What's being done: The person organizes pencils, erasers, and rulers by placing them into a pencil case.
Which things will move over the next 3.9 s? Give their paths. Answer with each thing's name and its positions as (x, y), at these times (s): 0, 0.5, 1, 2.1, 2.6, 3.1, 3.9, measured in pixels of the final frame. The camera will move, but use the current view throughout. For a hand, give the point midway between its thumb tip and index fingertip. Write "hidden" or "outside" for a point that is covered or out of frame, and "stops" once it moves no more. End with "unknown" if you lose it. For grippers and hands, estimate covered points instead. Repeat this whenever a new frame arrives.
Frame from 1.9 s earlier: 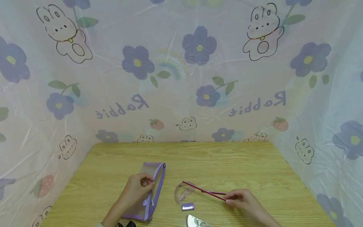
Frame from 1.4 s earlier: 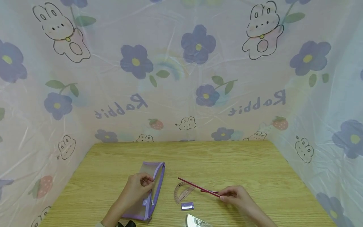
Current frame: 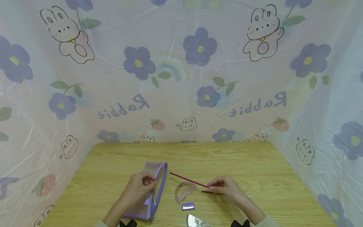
red striped pencil: (191, 180) (185, 179) (180, 179) (174, 173) (170, 173) (167, 173) (164, 173)
right hand: (210, 189) (203, 187) (198, 185) (191, 182) (186, 181) (183, 182) (179, 183)

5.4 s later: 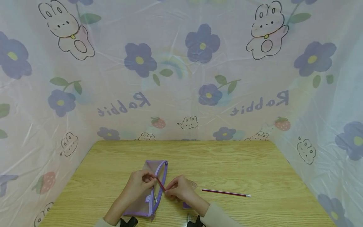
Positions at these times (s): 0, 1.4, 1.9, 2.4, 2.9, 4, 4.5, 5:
red striped pencil: (158, 180) (155, 187) hidden hidden hidden hidden hidden hidden
right hand: (166, 194) (157, 200) (154, 202) (157, 198) (160, 195) (172, 185) (176, 184) (182, 182)

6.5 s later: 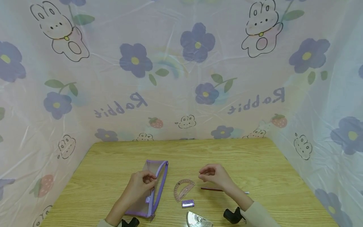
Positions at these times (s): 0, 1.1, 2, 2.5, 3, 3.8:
right hand: (201, 176) (220, 178) (234, 182) (240, 186) (243, 189) (245, 192)

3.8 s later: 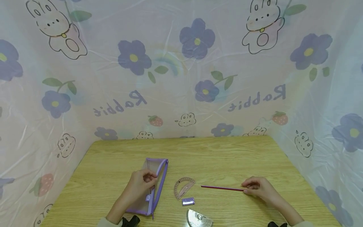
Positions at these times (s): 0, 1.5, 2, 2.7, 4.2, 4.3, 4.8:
red striped pencil: (225, 189) (225, 188) (226, 188) (225, 187) (220, 181) (218, 180) (213, 179)
right hand: (245, 190) (245, 190) (246, 191) (246, 191) (241, 190) (240, 189) (233, 187)

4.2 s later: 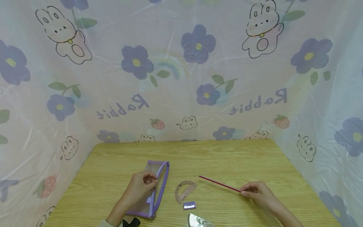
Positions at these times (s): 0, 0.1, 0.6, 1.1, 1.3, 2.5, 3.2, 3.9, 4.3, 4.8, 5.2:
red striped pencil: (221, 185) (220, 184) (214, 182) (207, 181) (203, 181) (188, 175) (177, 173) (173, 171) (171, 171) (169, 171) (168, 170)
right hand: (243, 194) (242, 194) (235, 191) (228, 190) (223, 189) (207, 183) (196, 179) (190, 178) (188, 178) (185, 177) (183, 177)

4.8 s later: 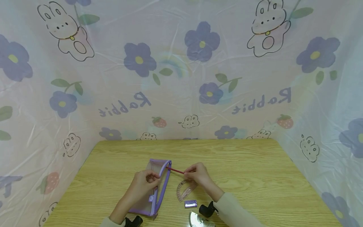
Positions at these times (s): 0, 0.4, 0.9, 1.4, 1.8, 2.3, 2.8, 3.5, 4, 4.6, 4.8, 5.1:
red striped pencil: (171, 169) (170, 169) (168, 169) (165, 171) (162, 174) (160, 179) (158, 184) hidden hidden hidden hidden hidden
right hand: (186, 176) (185, 175) (182, 176) (178, 182) (173, 186) (167, 192) (163, 194) (158, 196) (159, 194) (165, 189) (168, 187) (172, 184)

